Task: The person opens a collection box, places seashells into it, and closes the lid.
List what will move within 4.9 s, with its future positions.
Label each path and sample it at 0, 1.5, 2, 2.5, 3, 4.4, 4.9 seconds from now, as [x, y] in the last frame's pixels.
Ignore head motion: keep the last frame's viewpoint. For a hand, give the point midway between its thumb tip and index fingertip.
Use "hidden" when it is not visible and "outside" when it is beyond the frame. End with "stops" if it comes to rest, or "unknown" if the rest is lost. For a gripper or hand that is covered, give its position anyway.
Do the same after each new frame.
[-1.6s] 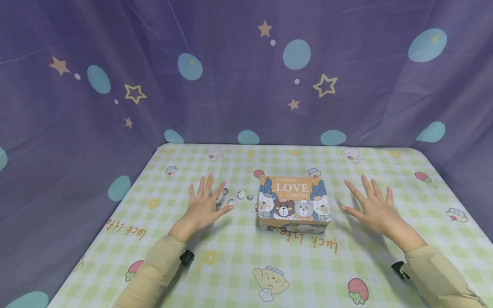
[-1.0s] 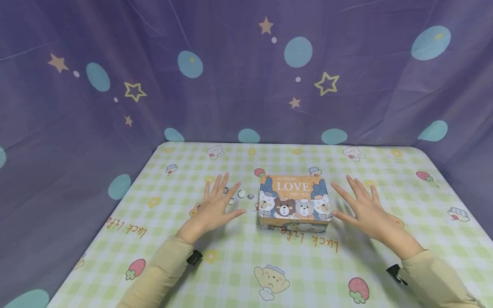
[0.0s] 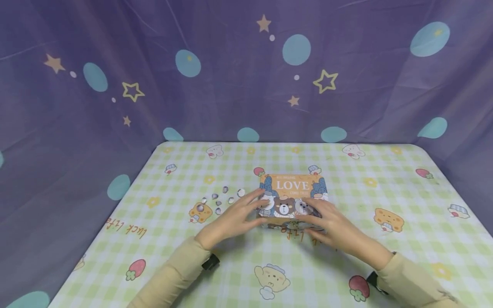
bear-patterned tin box with hinged lid: [293, 199] [293, 199] [293, 199] [293, 199] [293, 196] [294, 188] [294, 184]
left hand: [262, 211] [264, 214] [263, 214] [264, 214] [262, 204] [257, 152] [257, 140]
right hand: [294, 225] [286, 225] [288, 228] [290, 223] [290, 209] [319, 152] [319, 141]

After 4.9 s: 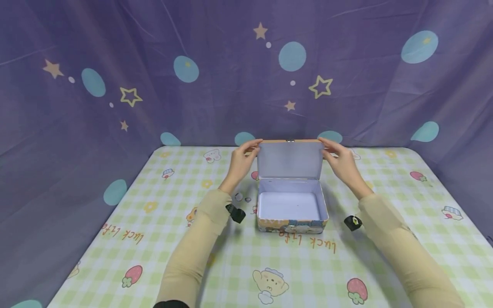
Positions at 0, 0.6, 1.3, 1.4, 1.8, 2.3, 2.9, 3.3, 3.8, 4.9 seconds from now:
left hand: [255, 144] [254, 146] [255, 157] [254, 157] [253, 156] [248, 164] [237, 178] [217, 186] [200, 199] [196, 210]
right hand: [316, 144] [311, 143] [309, 156] [310, 156] [313, 158] [317, 169] [316, 187] stops

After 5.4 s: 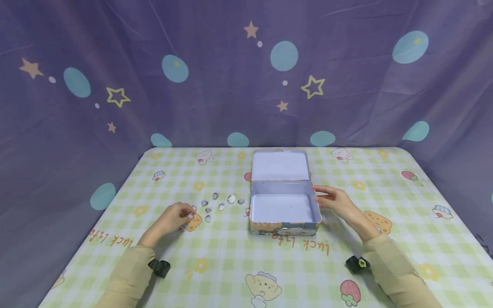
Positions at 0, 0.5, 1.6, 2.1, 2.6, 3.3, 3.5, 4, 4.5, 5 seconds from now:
small purple-white seashell: [190, 216] [193, 218] [231, 198] [247, 192] [259, 189] [271, 190] [272, 190] [278, 197] stops
left hand: [188, 215] [190, 216] [228, 194] [245, 189] [257, 186] [269, 189] [270, 189] [265, 185] [248, 186] [227, 186]

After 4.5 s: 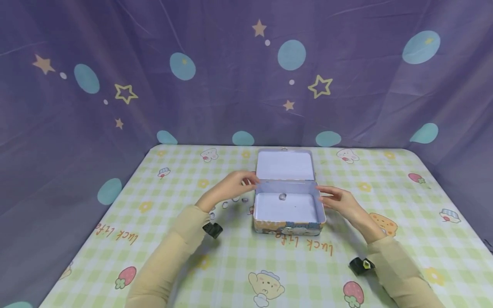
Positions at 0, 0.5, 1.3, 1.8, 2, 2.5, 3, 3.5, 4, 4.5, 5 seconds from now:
small white seashell: [199, 205] [199, 205] [199, 205] [199, 205] [199, 205] [199, 205] [198, 204] [198, 205] [201, 204] [211, 197] [224, 188]
left hand: [253, 184] [232, 185] [205, 194] [195, 200] [194, 202] [194, 204] [195, 205] [194, 205] [197, 202] [208, 195] [222, 187]

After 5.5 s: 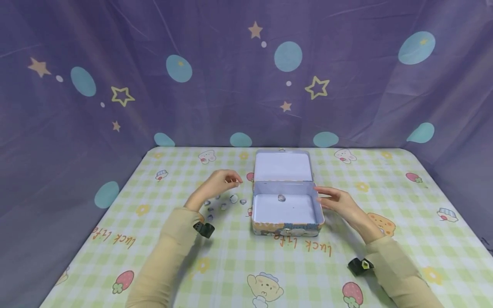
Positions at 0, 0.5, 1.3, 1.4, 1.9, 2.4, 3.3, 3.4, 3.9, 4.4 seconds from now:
small white seashell: [238, 184] [252, 182] [267, 185] [268, 186] [269, 187] [274, 198] stops
left hand: [234, 183] [248, 181] [263, 185] [264, 185] [266, 186] [260, 183] [228, 185] [225, 186] [213, 190] [207, 197]

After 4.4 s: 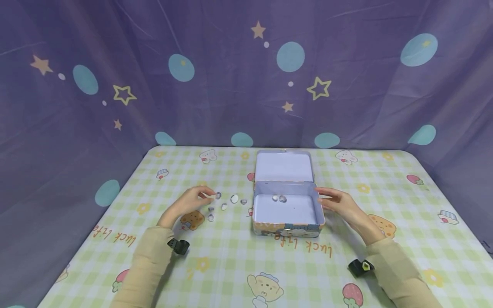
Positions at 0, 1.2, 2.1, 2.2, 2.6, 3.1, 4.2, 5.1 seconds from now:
small purple-gray seashell: hidden [208, 202] [208, 202] [208, 202] [208, 203] [213, 196] [237, 184] [256, 183]
left hand: [208, 197] [204, 200] [203, 201] [203, 202] [203, 201] [209, 195] [232, 182] [252, 182]

